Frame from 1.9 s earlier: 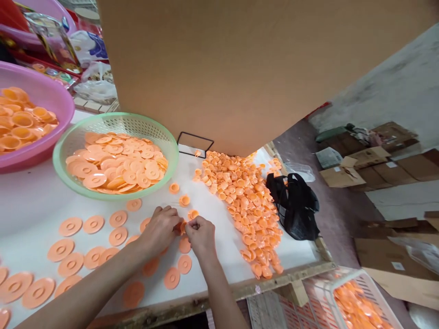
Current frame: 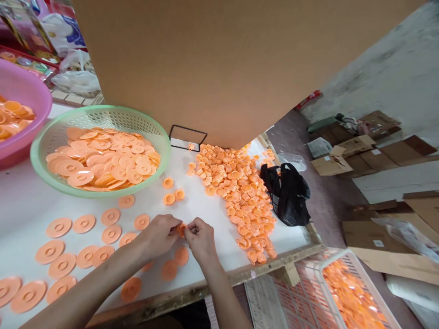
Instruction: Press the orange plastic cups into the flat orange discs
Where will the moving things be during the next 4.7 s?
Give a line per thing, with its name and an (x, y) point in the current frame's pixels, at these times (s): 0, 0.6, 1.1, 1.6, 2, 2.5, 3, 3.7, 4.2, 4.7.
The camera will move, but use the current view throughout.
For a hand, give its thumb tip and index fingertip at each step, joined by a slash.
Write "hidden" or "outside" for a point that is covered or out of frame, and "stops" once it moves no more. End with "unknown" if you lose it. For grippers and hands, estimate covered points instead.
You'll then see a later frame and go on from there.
orange plastic cup: (182, 229) (196, 223) (183, 220) (187, 213) (180, 217) (178, 213) stops
orange plastic cup: hidden hidden hidden hidden (228, 194) (208, 222) (178, 233) (175, 220) (169, 230) (167, 217)
orange plastic cup: hidden hidden hidden hidden hidden (199, 210) (199, 210) (199, 210) (199, 209) (201, 244)
flat orange disc: hidden hidden hidden hidden hidden (157, 243) (171, 232) hidden hidden hidden
flat orange disc: (181, 256) (181, 256) (181, 256) (181, 256) (181, 256) (181, 256) (181, 256) (181, 256) (181, 256) (185, 240)
left hand: (175, 229)/(177, 237) (180, 227)/(180, 235) (178, 223)/(184, 222) (180, 220)/(182, 224) (173, 212)/(175, 208) (151, 241)/(160, 242) (164, 233)/(169, 235) (174, 227)/(172, 236) (166, 220)/(166, 220) (178, 243)/(183, 245)
right hand: (186, 229)/(187, 233) (197, 223)/(197, 226) (187, 222)/(187, 225) (185, 221)/(184, 225) (221, 192)/(221, 188) (211, 219)/(209, 220) (182, 231)/(181, 234) (182, 227)/(180, 234) (199, 210)/(200, 210) (204, 244)/(205, 245)

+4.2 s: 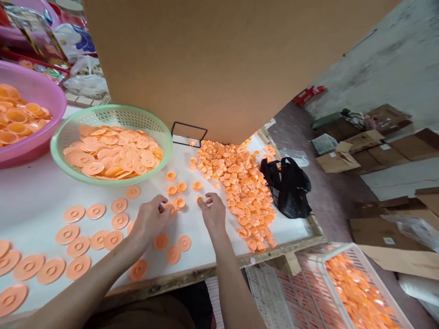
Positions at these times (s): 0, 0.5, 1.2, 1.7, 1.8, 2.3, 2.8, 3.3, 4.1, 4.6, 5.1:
orange plastic cup: (171, 209) (163, 198) stops
orange plastic cup: (200, 200) (202, 232) (188, 226) (193, 221) (191, 222) (182, 204) stops
orange plastic cup: hidden hidden hidden hidden hidden (220, 192) (186, 233) (184, 229) (172, 213) stops
orange plastic cup: hidden hidden hidden hidden hidden hidden hidden hidden (234, 204) (192, 231) (185, 228)
flat orange disc: (184, 243) (187, 229) (184, 228) hidden hidden hidden hidden hidden hidden hidden hidden
flat orange disc: (173, 255) (173, 255) (173, 255) (173, 255) (173, 255) (180, 249) (181, 231) (180, 227) hidden hidden hidden
flat orange disc: hidden hidden hidden hidden hidden hidden hidden hidden (162, 244) (176, 238) (174, 238)
left hand: (170, 210)/(170, 210) (181, 231)/(186, 233) (181, 229)/(188, 228) (187, 224)/(191, 227) (186, 224)/(189, 227) (173, 244)/(178, 243) (183, 231)/(183, 231) (180, 231)/(182, 232) (166, 214)/(167, 211) (175, 238)/(175, 239) (173, 239)/(172, 241)
right hand: (200, 201)/(201, 201) (205, 232)/(206, 233) (194, 227)/(193, 232) (191, 227)/(193, 229) (192, 224)/(192, 229) (217, 192)/(216, 191) (190, 232)/(190, 234) (189, 228)/(188, 233) (232, 205)/(232, 201) (198, 227)/(197, 219) (192, 229)/(189, 230)

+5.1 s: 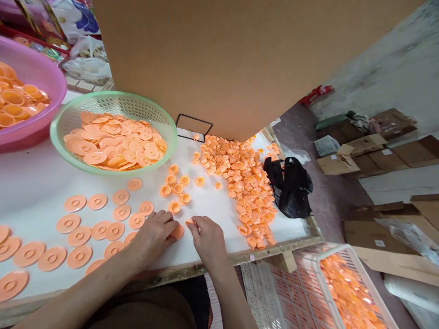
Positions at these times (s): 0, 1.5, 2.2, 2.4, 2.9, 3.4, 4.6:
orange plastic cup: (190, 222) (177, 228) (178, 237) (178, 231) (186, 219) stops
orange plastic cup: hidden hidden hidden hidden (219, 186) (184, 235) (171, 232)
left hand: (176, 231)/(175, 233) (178, 230)/(180, 222) (181, 239)/(182, 237) (181, 233)/(182, 232) (160, 211)/(162, 206) (165, 236)/(173, 233) (167, 225)/(166, 234)
right hand: (195, 223)/(192, 224) (184, 231)/(179, 229) (182, 240)/(179, 234) (183, 237)/(179, 228) (218, 183)/(217, 183) (185, 232)/(182, 234) (194, 225)/(193, 227)

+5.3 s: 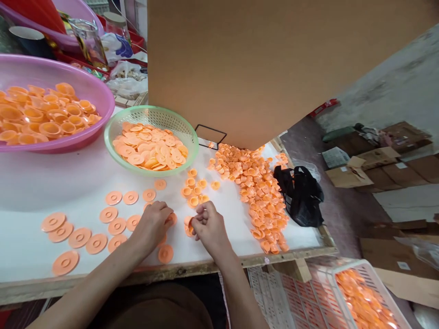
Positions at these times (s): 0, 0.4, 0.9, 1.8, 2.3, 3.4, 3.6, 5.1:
orange plastic cup: (189, 222) (174, 217) (172, 215) (188, 219) stops
orange plastic cup: hidden hidden hidden (227, 179) (174, 209) (171, 210) (173, 211) hidden
flat orange disc: hidden hidden hidden (167, 200) (169, 212) hidden hidden hidden
left hand: (169, 217)/(169, 222) (165, 216)/(166, 223) (171, 213)/(169, 219) (164, 201)/(169, 203) (168, 212)/(169, 211) (166, 205)/(172, 211) (168, 208)/(171, 216) (141, 187)/(144, 179)
right hand: (193, 218)/(196, 215) (180, 212)/(175, 216) (179, 213)/(175, 218) (222, 179)/(224, 178) (177, 209)/(174, 215) (172, 220)/(165, 218) (212, 193)/(206, 189) (115, 169)/(112, 165)

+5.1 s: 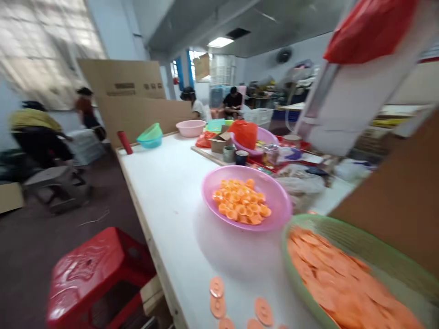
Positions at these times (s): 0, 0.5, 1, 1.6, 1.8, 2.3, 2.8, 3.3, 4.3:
left hand: outside (265, 306)/(269, 298) outside outside outside outside outside outside outside

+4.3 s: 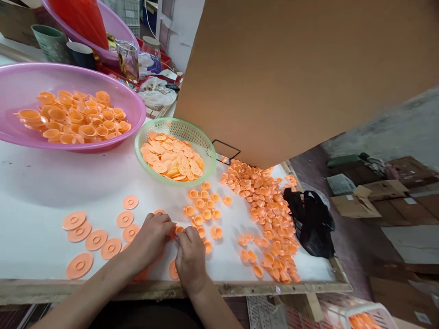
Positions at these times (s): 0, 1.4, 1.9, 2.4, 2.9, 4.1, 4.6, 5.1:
orange plastic cup: (180, 230) hidden hidden hidden (208, 204) hidden hidden hidden
orange plastic cup: hidden hidden hidden hidden (246, 240) (174, 226) (175, 223) (177, 221)

